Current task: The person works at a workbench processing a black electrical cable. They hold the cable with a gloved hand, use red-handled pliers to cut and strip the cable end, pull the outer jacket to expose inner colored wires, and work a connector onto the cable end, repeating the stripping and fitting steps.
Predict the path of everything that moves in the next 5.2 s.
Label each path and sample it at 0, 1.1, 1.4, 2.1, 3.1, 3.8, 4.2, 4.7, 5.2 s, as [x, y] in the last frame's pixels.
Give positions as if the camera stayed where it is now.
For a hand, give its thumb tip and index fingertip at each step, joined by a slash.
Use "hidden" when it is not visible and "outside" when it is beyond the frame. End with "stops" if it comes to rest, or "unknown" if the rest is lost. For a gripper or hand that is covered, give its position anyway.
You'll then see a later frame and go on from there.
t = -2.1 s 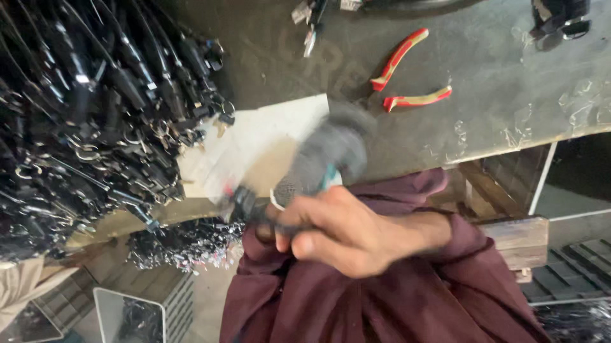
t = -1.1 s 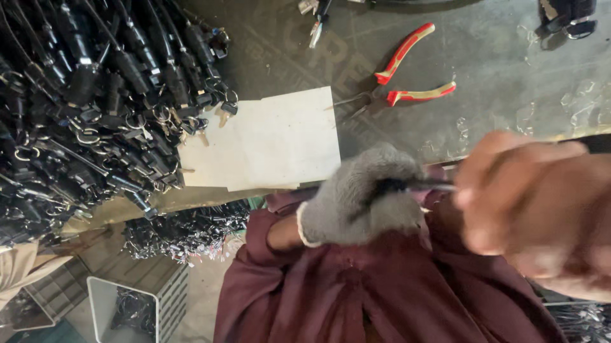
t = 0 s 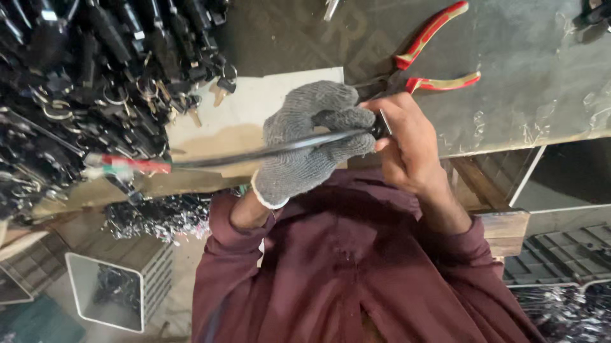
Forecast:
red-handled needle-nose pliers: [411, 72] [411, 72] [411, 72] [411, 72] [381, 121] [371, 133] [379, 132] [378, 147] [365, 113]
black cable with ignition switch: [320, 141] [297, 98] [267, 122] [333, 71] [397, 129] [383, 114] [382, 95] [413, 143] [316, 139]
left hand: [363, 140]/[352, 108] [361, 155]/[361, 118] [348, 178]/[361, 147] [326, 115]/[327, 83] [337, 162]/[343, 119] [355, 168]/[329, 112] [330, 146]/[325, 116] [355, 188]/[359, 129] [319, 125]/[308, 94]
right hand: [373, 135]/[375, 105] [359, 142]/[348, 144] [346, 166]/[342, 169] [349, 142]/[353, 97] [361, 131]/[369, 114] [358, 137]/[365, 117] [377, 137]/[386, 122] [330, 134]/[364, 121] [363, 115]/[377, 94]

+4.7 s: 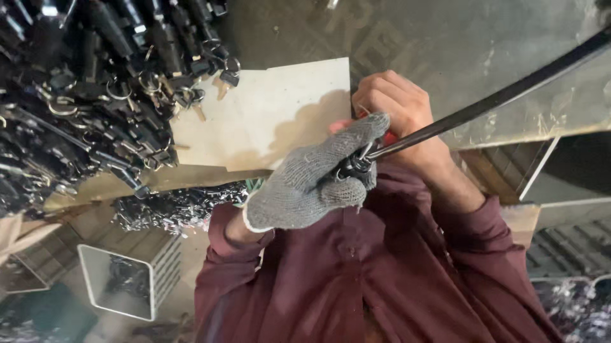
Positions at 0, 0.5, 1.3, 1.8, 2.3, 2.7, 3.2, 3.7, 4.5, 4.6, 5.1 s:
red-handled needle-nose pliers: [384, 139] [371, 104] [384, 74] [380, 75] [397, 70] stops
black cable with ignition switch: [420, 135] [321, 132] hidden hidden hidden hidden hidden hidden hidden hidden hidden
black cable with ignition switch: hidden hidden hidden hidden hidden [370, 122] [463, 232] [350, 97] [311, 120] [310, 128] [316, 124]
left hand: [360, 181]/[365, 121] [324, 117]/[313, 85] [278, 183]/[252, 153] [311, 192]/[286, 158] [357, 152]/[344, 109] [361, 138]/[369, 112] [447, 235]/[464, 224] [342, 116]/[359, 93] [353, 127]/[343, 105] [359, 133]/[349, 118] [373, 144]/[347, 93]
right hand: [335, 126]/[370, 113] [369, 107]/[384, 84] [360, 95]/[394, 45] [363, 95]/[398, 44] outside [370, 162]/[377, 117] [571, 200]/[558, 235] [374, 132]/[384, 58] [382, 140]/[389, 103] [384, 137]/[383, 104] [374, 137]/[375, 111]

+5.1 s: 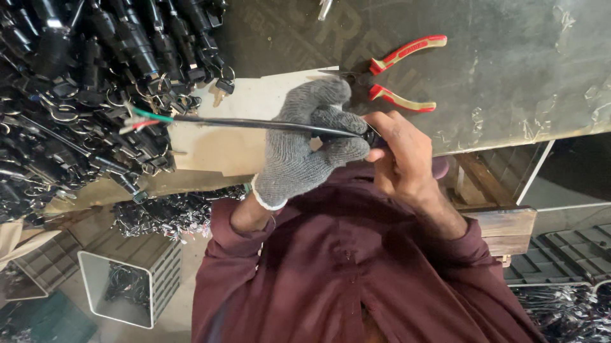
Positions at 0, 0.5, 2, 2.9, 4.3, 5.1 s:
red-handled needle-nose pliers: [380, 79] [380, 79] [451, 102] [389, 124] [380, 150] [390, 141]
black cable with ignition switch: [310, 130] [330, 78] [378, 94] [381, 108] [429, 144] [434, 127]
left hand: [365, 149]/[340, 99] [353, 131]/[335, 102] [348, 138]/[370, 119] [358, 173]/[353, 103] [366, 193]/[383, 138] [374, 183]/[379, 136]
right hand: [366, 142]/[367, 117] [365, 122]/[354, 122] [404, 110]/[399, 105] [361, 119]/[384, 101] [335, 139]/[371, 125] [339, 123]/[373, 120]

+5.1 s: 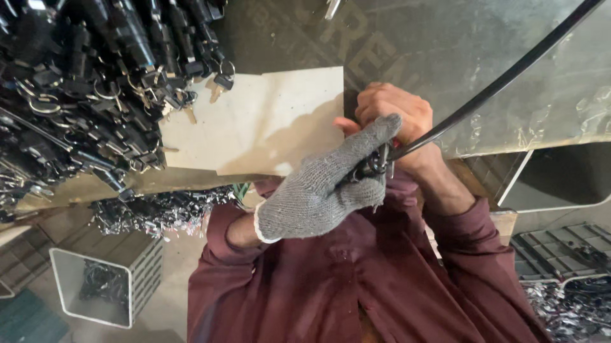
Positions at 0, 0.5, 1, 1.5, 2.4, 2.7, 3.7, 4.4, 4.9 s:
red-handled needle-nose pliers: [392, 145] [416, 65] stops
black cable with ignition switch: hidden hidden outside [295, 188] [345, 145] [350, 146] [393, 177] [346, 82] [312, 134]
left hand: [372, 185]/[379, 138] [228, 101]/[173, 49] [393, 133]/[375, 66] [366, 143]/[374, 124] [256, 139]/[298, 108] [262, 145]/[298, 106] [397, 192]/[396, 159] [342, 127]/[360, 113] [356, 147]/[342, 118]

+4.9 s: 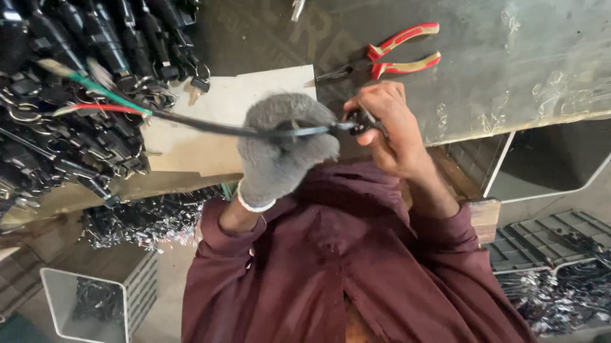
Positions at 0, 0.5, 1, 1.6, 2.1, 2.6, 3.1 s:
red-handled needle-nose pliers: [382, 60] [382, 60] [382, 60] [382, 60] [385, 69] [371, 120] [359, 120]
black cable with ignition switch: [291, 132] [287, 115] [298, 100] [340, 72] [331, 65] [393, 108] [374, 97]
left hand: [334, 142]/[318, 115] [345, 140]/[339, 106] [349, 140]/[356, 110] [344, 121]/[347, 102] [322, 106]/[330, 84] [331, 134]/[332, 93] [343, 149]/[322, 92]
right hand: [357, 133]/[359, 105] [354, 136]/[350, 108] [357, 127]/[339, 112] [348, 117]/[341, 98] [369, 87]/[403, 50] [339, 116]/[370, 102] [345, 126]/[354, 105]

